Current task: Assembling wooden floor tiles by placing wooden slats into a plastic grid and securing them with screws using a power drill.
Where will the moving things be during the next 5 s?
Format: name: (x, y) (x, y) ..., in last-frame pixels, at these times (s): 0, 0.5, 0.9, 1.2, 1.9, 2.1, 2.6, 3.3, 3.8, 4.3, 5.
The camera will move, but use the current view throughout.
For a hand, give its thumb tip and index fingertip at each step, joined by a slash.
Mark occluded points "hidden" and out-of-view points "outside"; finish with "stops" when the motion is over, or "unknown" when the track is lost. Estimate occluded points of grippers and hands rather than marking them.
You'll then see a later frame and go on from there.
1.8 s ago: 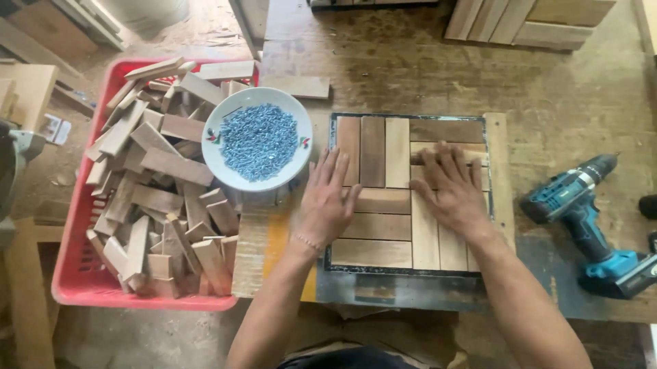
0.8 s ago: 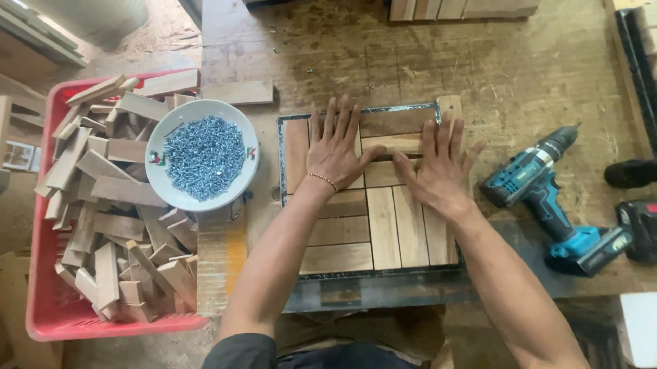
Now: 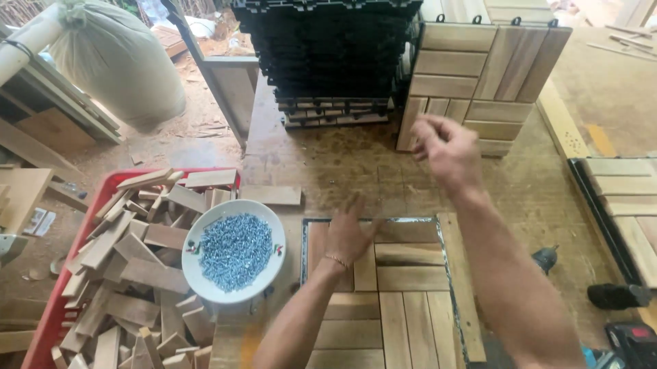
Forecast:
black plastic lattice grid: (328, 4) outside outside outside (413, 241) (387, 290) (372, 306) (377, 282) (386, 295) (388, 322) (381, 296)
left hand: (383, 219)/(366, 196) outside outside outside (283, 305)/(275, 298) (289, 325)/(281, 313) outside/(345, 355) (318, 304)/(303, 271) (299, 307)/(296, 276) (344, 274)/(340, 249) (348, 326)/(310, 277)
right hand: (417, 125)/(416, 119) outside outside outside outside/(467, 328) outside/(449, 344) outside (452, 332)/(460, 311) outside/(467, 358) outside/(468, 361) outside/(469, 357)

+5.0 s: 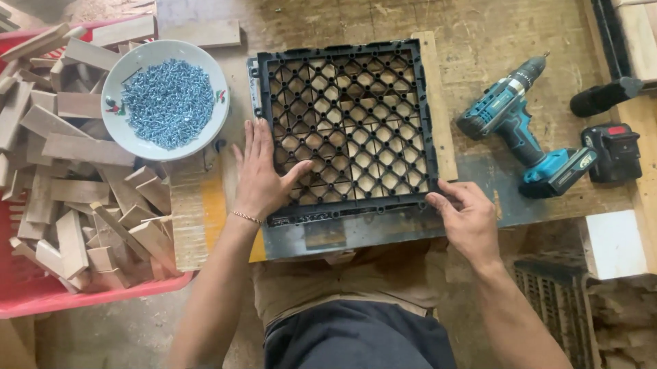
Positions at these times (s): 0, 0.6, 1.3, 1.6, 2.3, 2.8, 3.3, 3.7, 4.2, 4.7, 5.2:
left hand: (314, 166)/(264, 120) (310, 166)/(263, 126) (269, 158)/(244, 144) (271, 155)/(266, 156) (302, 79)/(275, 64) (315, 85)/(272, 61) (313, 84)/(271, 60) (312, 79)/(272, 54) (353, 78)/(320, 48) (327, 80)/(286, 49) (288, 59)/(272, 65)
right hand: (432, 194)/(442, 178) (430, 194)/(438, 183) (268, 129)/(263, 99) (269, 126)/(261, 97) (314, 108)/(300, 81) (373, 63)/(397, 30) (377, 144)/(407, 101) (381, 133)/(410, 92) (379, 133)/(409, 93) (361, 77)/(370, 39) (349, 54)/(370, 36)

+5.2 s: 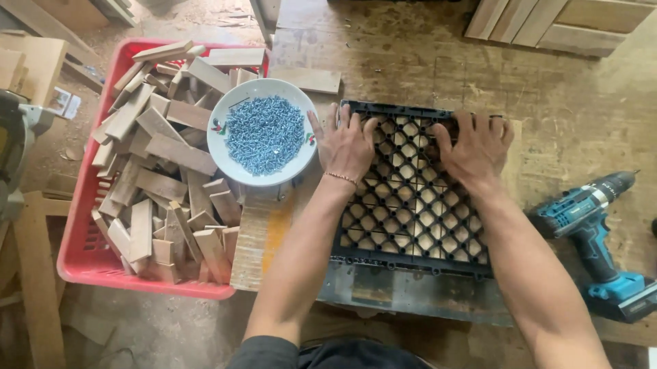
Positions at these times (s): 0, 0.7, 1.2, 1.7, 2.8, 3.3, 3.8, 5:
left hand: (379, 121)/(359, 118) (382, 107)/(376, 104) (382, 104)/(372, 104) (383, 107)/(371, 109) (343, 126)/(337, 123) (349, 123)/(340, 121) (339, 115)/(335, 116) (413, 146)/(397, 118)
right hand: (435, 127)/(459, 115) (431, 110)/(443, 102) (441, 114)/(448, 107) (407, 171)/(426, 133) (403, 129)/(425, 95) (406, 142)/(425, 109) (368, 143)/(383, 108) (423, 147)/(427, 121)

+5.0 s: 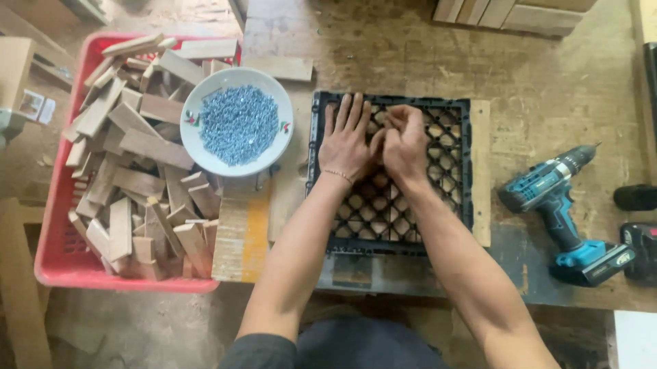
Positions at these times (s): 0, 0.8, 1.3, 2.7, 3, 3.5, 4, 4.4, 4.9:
left hand: (385, 131)/(368, 104) (391, 138)/(367, 106) (389, 139)/(364, 108) (381, 196)/(356, 152) (381, 197)/(356, 153) (380, 197)/(357, 154) (260, 134)/(245, 119) (238, 128)/(237, 130) (244, 128)/(246, 124)
right hand: (395, 132)/(397, 106) (428, 194)/(463, 144) (403, 210)/(436, 163) (424, 113)/(452, 85) (427, 120)/(453, 92) (428, 140)/(449, 111) (513, 176)/(543, 137) (538, 228)/(577, 168) (496, 197)/(512, 182)

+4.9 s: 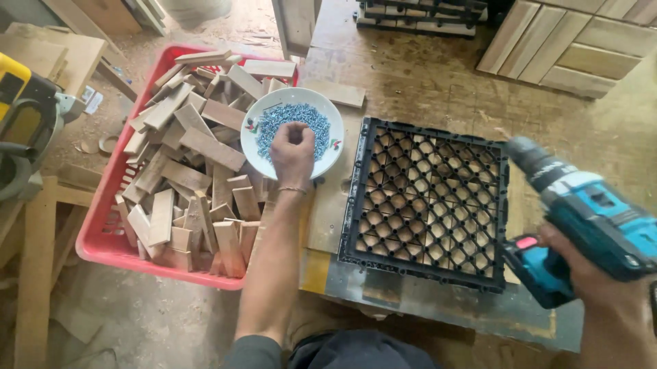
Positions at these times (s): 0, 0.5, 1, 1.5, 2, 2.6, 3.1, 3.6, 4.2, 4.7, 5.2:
teal cordless drill: (587, 231) (510, 235) (486, 238) (507, 248) (471, 111) (453, 96) (440, 87) (425, 69) (497, 113) (594, 173) (570, 215)
small silver screw: hidden hidden (380, 165) (390, 176) (389, 116) (379, 121) (380, 122) hidden hidden hidden hidden
left hand: (308, 130)/(309, 127) (295, 128)/(295, 128) (369, 156)/(379, 162) (381, 163)/(391, 173) (431, 159)/(376, 122) (430, 158)/(376, 124) (429, 159)/(376, 124) (430, 159)/(376, 125) (356, 130)/(346, 120) (285, 118)/(287, 115) (423, 146)/(428, 151)
right hand: (542, 225)/(561, 213) (480, 241)/(496, 213) (456, 246)/(468, 214) (477, 257)/(495, 214) (468, 139)/(476, 143) (454, 125)/(458, 124) (444, 119)/(445, 113) (439, 105)/(444, 106) (481, 139)/(481, 124) (548, 188)/(553, 196) (511, 222)/(524, 229)

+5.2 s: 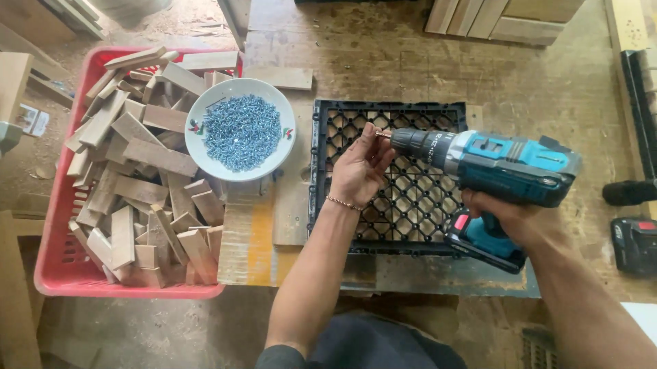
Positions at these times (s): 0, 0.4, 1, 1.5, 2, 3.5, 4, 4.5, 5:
teal cordless drill: (501, 184) (528, 199) (589, 141) (580, 123) (549, 93) (589, 156) (619, 227) (591, 289) (535, 313)
small silver screw: (378, 132) (403, 141) (469, 106) (469, 115) (454, 105) hidden hidden hidden hidden
left hand: (371, 128)/(378, 132) (396, 136)/(402, 141) (474, 144)/(430, 95) (480, 150)/(443, 104) (478, 150)/(438, 90) (439, 173)/(426, 134) (250, 129)/(246, 135) (243, 130)/(240, 128) (441, 183)/(434, 183)
right hand: (462, 194)/(475, 199) (504, 216)/(519, 171) (554, 152)/(553, 154) (550, 142)/(550, 138) (527, 117)/(531, 122) (555, 172)/(556, 163) (571, 226)/(580, 232) (548, 283)/(558, 294) (499, 309)/(508, 299)

